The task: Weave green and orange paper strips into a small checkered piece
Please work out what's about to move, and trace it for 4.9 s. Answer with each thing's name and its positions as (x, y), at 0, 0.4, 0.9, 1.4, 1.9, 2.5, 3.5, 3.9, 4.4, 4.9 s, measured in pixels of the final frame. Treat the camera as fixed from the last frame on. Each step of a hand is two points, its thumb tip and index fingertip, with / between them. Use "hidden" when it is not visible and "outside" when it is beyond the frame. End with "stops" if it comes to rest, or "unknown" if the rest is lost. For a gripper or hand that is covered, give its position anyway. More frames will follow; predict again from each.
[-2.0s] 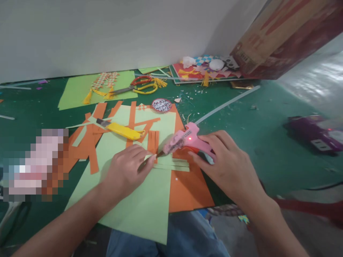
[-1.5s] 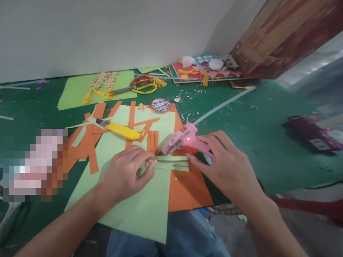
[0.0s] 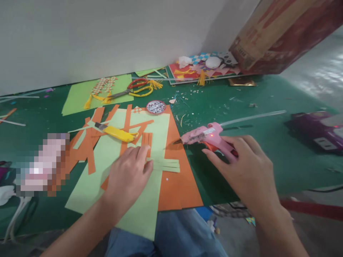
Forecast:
green and orange woven paper strip piece: (152, 162) (151, 161) (148, 162) (145, 159) (146, 161) (144, 163) (144, 168) (145, 170) (148, 170) (148, 167)
left hand: (145, 158)/(148, 153) (146, 159)/(148, 149) (157, 161)/(148, 148) (149, 158)/(145, 154) (145, 158)/(145, 157) (142, 164)/(140, 155) (140, 169)/(145, 158) (141, 169)/(148, 157) (139, 174)/(148, 165) (138, 171)/(148, 162)
right hand: (209, 146)/(215, 141) (210, 146)/(220, 142) (209, 144)/(221, 141) (162, 163)/(162, 147) (211, 139)/(206, 138) (167, 170)/(165, 169) (159, 191)/(155, 187) (144, 204)/(137, 198) (165, 181)/(164, 174) (167, 178)/(164, 180)

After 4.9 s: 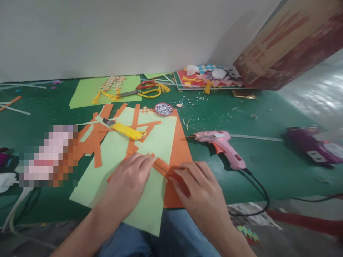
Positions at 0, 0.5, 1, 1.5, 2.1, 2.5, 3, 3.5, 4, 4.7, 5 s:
pink hot glue gun: (222, 141) (222, 141) (222, 141) (221, 141) (189, 146) (187, 146) (187, 146) (188, 146) (192, 145) (208, 143) (216, 143)
left hand: (146, 167)/(156, 159) (156, 165)/(153, 166) (155, 157)/(151, 166) (154, 158)/(151, 165) (152, 156)/(148, 168) (152, 155)/(148, 167) (153, 156)/(149, 167) (146, 159)/(150, 161) (150, 156)/(151, 159) (152, 161)/(151, 161) (152, 161)/(150, 161)
right hand: (175, 175)/(171, 178) (173, 170)/(169, 172) (206, 151)/(206, 149) (215, 147)/(224, 150) (193, 157)/(199, 153) (192, 157)/(196, 155) (193, 158)/(196, 157) (193, 158)/(196, 156) (192, 156)/(200, 152) (204, 154)/(215, 153) (210, 153)/(220, 154)

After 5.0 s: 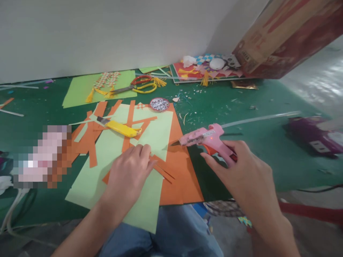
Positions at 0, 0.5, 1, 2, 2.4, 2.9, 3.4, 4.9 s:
pink hot glue gun: (211, 138) (215, 137) (229, 132) (225, 136) stops
green and orange woven paper strip piece: (154, 161) (151, 161) (148, 158) (138, 162) (134, 159) (135, 156) (136, 158) (134, 155)
yellow utility knife: (118, 127) (118, 127) (118, 127) (113, 127) (134, 110) (178, 139) (176, 149) (188, 134)
left hand: (147, 159)/(146, 159) (153, 163)/(147, 157) (151, 164)/(151, 148) (145, 164)/(150, 150) (140, 158)/(143, 144) (139, 158)/(138, 141) (139, 159)/(139, 140) (140, 155)/(139, 141)
right hand: (206, 149)/(217, 149) (207, 150)/(221, 148) (220, 139)/(232, 135) (124, 132)/(127, 131) (149, 105)/(155, 118) (192, 134)/(196, 149) (185, 145)/(183, 151) (205, 129)/(210, 146)

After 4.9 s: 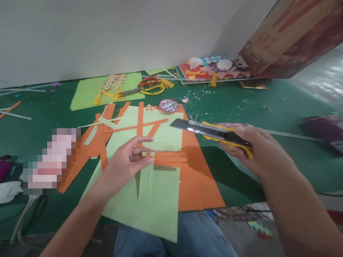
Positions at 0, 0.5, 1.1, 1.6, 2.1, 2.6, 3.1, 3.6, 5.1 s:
green and orange woven paper strip piece: (150, 156) (149, 156) (147, 159) (141, 155) (141, 148) (146, 150) (149, 151) (147, 151) (152, 146)
yellow utility knife: (212, 133) (220, 121) (220, 120) (165, 123) (152, 123) stops
left hand: (156, 157)/(153, 142) (155, 153)/(154, 145) (157, 156)/(152, 149) (146, 143)/(146, 143) (142, 140)/(142, 138) (150, 144)/(147, 139) (151, 147)/(150, 140) (149, 144)/(148, 138) (153, 147)/(142, 161)
right hand: (231, 127)/(233, 146) (240, 119)/(241, 141) (234, 118)/(239, 142) (171, 126)/(166, 117) (144, 144)/(155, 154) (149, 151)/(159, 159) (155, 137)/(162, 146) (144, 154)/(155, 157) (148, 151)/(161, 151)

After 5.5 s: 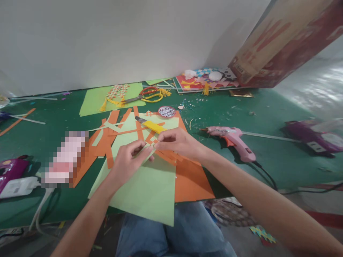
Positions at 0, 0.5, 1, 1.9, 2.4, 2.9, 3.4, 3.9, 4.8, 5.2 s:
green and orange woven paper strip piece: (153, 145) (155, 144) (158, 130) (149, 144) (149, 145) (146, 142) (133, 134) (145, 139) (146, 140) (149, 141)
left hand: (154, 146)/(146, 158) (155, 145)/(149, 154) (140, 139)/(134, 148) (151, 138)/(146, 150) (159, 146)/(144, 156) (152, 141)/(147, 150) (138, 133)/(135, 145) (150, 142)/(139, 153) (151, 141)/(147, 147) (152, 142)/(150, 148)
right hand: (151, 148)/(160, 149) (155, 140)/(161, 146) (165, 128)/(161, 133) (158, 131)/(159, 136) (156, 143)/(161, 148) (156, 142)/(164, 147) (171, 115)/(173, 126) (157, 136)/(161, 139) (156, 140)/(159, 144) (158, 138)/(166, 146)

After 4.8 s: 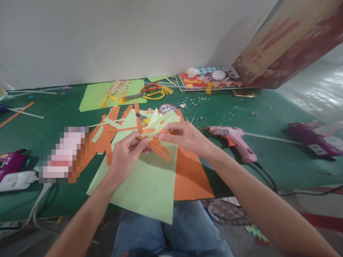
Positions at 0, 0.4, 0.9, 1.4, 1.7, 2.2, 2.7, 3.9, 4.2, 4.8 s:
green and orange woven paper strip piece: (146, 136) (150, 138) (150, 139) (151, 140) (153, 142) (154, 142) (154, 143) (152, 142) (153, 144) (150, 142)
left hand: (152, 138)/(147, 144) (153, 139)/(151, 145) (154, 140)/(150, 147) (154, 144)/(148, 151) (157, 149)/(149, 155) (158, 148)/(151, 155) (157, 149)/(149, 155) (154, 148)/(151, 153) (153, 149)/(153, 153) (148, 138)/(146, 150)
right hand: (157, 137)/(160, 141) (159, 135)/(167, 144) (161, 131)/(169, 144) (158, 133)/(171, 142) (157, 139)/(161, 146) (159, 140)/(161, 144) (155, 143)/(159, 150) (156, 142)/(161, 150) (155, 143)/(162, 149) (152, 144)/(160, 147)

